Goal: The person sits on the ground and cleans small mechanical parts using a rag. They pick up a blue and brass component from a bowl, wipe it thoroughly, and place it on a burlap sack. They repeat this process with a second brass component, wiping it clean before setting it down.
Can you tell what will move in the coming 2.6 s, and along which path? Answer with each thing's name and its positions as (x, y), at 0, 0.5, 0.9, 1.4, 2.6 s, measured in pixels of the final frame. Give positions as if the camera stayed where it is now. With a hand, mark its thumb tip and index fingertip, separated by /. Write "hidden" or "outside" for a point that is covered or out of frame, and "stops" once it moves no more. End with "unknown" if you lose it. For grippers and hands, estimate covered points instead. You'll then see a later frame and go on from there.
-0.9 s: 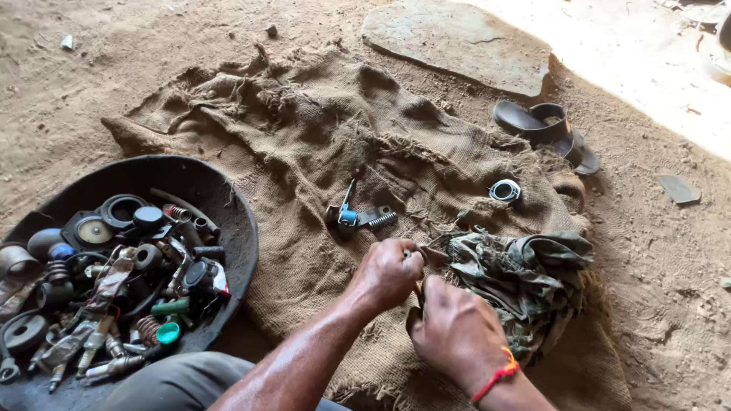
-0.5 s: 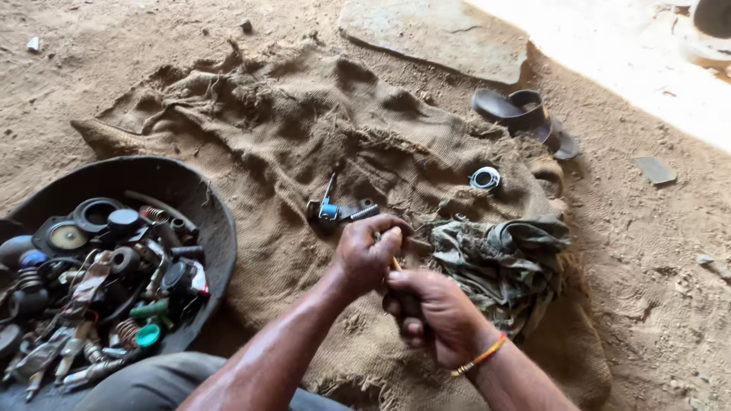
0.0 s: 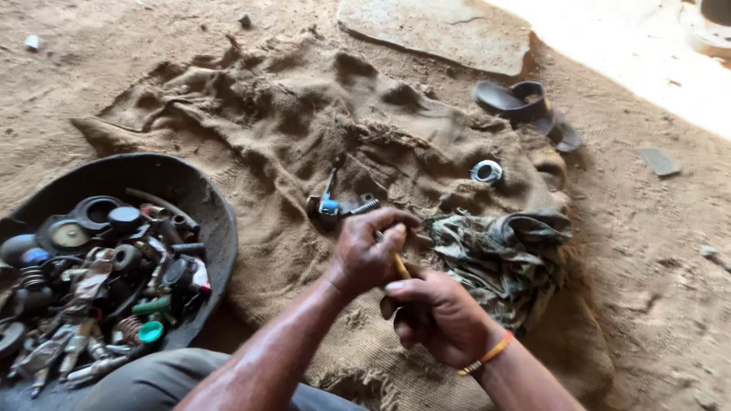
screwdriver with yellowish shaft and dark handle: (409, 285) (412, 293) (399, 285) (403, 284) (398, 251)
small brass component: (379, 236) (385, 250) (381, 240) (388, 238) (357, 217)
left hand: (394, 229)/(410, 223) (403, 243)/(416, 232) (395, 238)/(409, 232) (398, 232)/(410, 222) (373, 203)/(380, 182)
right hand: (388, 292)/(387, 290) (390, 303)/(390, 300) (391, 303)/(396, 283) (387, 288)/(394, 281) (413, 250)/(405, 259)

